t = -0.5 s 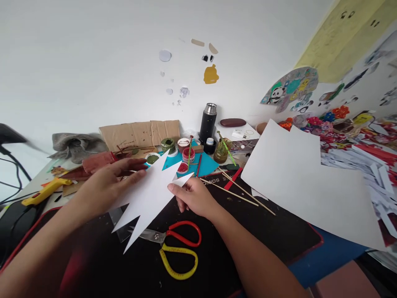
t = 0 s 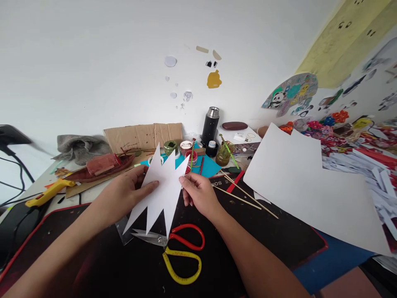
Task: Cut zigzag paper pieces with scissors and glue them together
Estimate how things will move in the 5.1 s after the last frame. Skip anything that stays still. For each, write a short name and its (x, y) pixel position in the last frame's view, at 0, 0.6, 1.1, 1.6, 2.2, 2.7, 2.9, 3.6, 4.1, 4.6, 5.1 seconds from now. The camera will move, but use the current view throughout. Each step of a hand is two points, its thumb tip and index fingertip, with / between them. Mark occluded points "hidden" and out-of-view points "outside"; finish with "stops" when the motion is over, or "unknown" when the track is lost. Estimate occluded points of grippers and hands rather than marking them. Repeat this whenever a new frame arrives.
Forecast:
white and red zigzag paper cutout: (161, 187) (164, 189) (165, 191) (165, 190) (167, 193) (165, 195) (164, 197) (165, 199) (165, 199) (167, 200) (171, 200)
left hand: (164, 180)/(157, 177) (171, 184)/(166, 175) (173, 186)/(169, 176) (172, 186)/(168, 174) (170, 176)/(166, 174) (170, 179)/(165, 171) (170, 179)/(164, 170) (172, 182)/(165, 176) (171, 179)/(165, 168) (171, 180)/(168, 168) (169, 175)/(170, 174)

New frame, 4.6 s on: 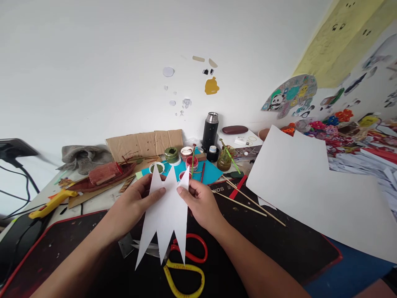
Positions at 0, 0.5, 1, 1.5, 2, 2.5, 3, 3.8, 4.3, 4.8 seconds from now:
left hand: (170, 188)/(168, 176) (168, 183)/(171, 182) (158, 175)/(160, 177) (164, 179)/(165, 177) (160, 179)/(165, 176) (170, 186)/(173, 185) (175, 195)/(173, 185) (173, 192)/(172, 181) stops
right hand: (175, 187)/(179, 194) (176, 186)/(180, 194) (183, 179)/(182, 200) (175, 185)/(178, 201) (180, 181)/(182, 200) (178, 184)/(176, 199) (176, 186)/(177, 199) (180, 183)/(180, 199) stops

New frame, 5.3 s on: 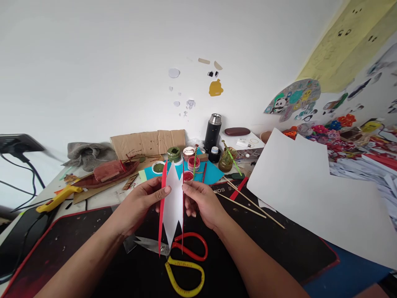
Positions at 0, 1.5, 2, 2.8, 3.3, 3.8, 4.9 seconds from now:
white and red zigzag paper cutout: (172, 203) (173, 202) (172, 207) (169, 215) (167, 216) (167, 217) (169, 219)
left hand: (177, 191)/(175, 184) (176, 188)/(174, 182) (176, 190)/(175, 188) (173, 189)/(170, 190) (174, 190)/(171, 191) stops
right hand: (180, 183)/(179, 190) (182, 182)/(180, 193) (183, 184)/(188, 194) (180, 190)/(184, 198) (177, 192)/(181, 199) (177, 192)/(180, 200) (179, 193)/(183, 201)

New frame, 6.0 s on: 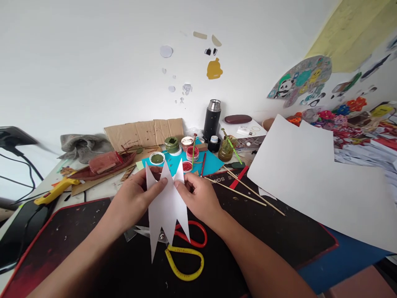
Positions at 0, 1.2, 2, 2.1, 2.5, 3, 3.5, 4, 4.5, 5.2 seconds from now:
white and red zigzag paper cutout: (167, 202) (160, 184) (160, 183) (160, 184) (159, 180) (162, 185) (165, 188) (165, 191) (163, 183) (161, 186)
left hand: (173, 177)/(168, 178) (165, 170)/(160, 175) (172, 176)/(166, 184) (173, 177)/(167, 185) (171, 174)/(166, 180) (174, 181)/(171, 188) (176, 184)/(173, 192) (177, 185)/(174, 193) (173, 180)/(170, 183) (173, 182)/(170, 188)
right hand: (176, 182)/(187, 191) (177, 179)/(182, 189) (178, 183)/(185, 189) (178, 183)/(185, 190) (178, 181)/(182, 185) (177, 182)/(184, 189) (178, 183)/(190, 190) (177, 186)/(184, 191) (178, 174)/(180, 183) (169, 182)/(176, 183)

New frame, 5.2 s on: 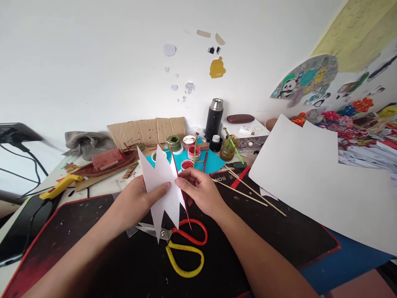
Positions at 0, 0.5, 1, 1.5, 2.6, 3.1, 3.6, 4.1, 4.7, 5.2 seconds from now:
left hand: (175, 180)/(171, 186) (174, 180)/(172, 185) (171, 179)/(169, 185) (175, 183)/(172, 189) (175, 188)/(172, 186) (174, 190)/(171, 193) (172, 184)/(168, 183) (173, 185)/(168, 183) (170, 189)/(167, 182) (173, 186)/(170, 183)
right hand: (171, 180)/(177, 182) (177, 175)/(179, 187) (171, 180)/(175, 188) (170, 182)/(173, 189) (171, 181)/(171, 193) (170, 181)/(171, 195) (170, 182)/(170, 196) stops

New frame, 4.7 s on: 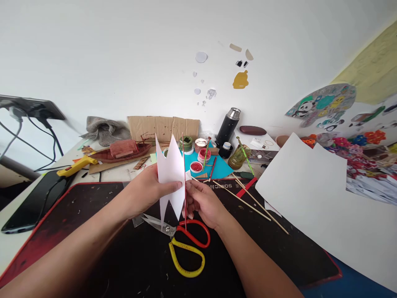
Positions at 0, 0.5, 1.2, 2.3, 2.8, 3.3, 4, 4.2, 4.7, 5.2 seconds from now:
white and red zigzag paper cutout: (172, 177) (172, 177) (177, 181) (177, 186) (183, 181) (180, 172) (168, 192) (169, 180) (189, 155) (170, 159)
left hand: (187, 186)/(182, 180) (191, 185)/(185, 181) (189, 183)/(183, 181) (187, 183)/(181, 176) (183, 166)/(186, 165) (180, 175)/(176, 174) (168, 178)/(165, 186) (167, 165)/(163, 154) (186, 182)/(188, 179) (176, 158)/(172, 162)
right hand: (184, 181)/(182, 195) (183, 182)/(181, 196) (187, 179)/(183, 195) (187, 182)/(184, 184) (192, 177)/(190, 181) (197, 171)/(192, 178) (191, 176)/(193, 181) (194, 173)/(196, 176) (212, 162)/(212, 173) (178, 188)/(180, 192)

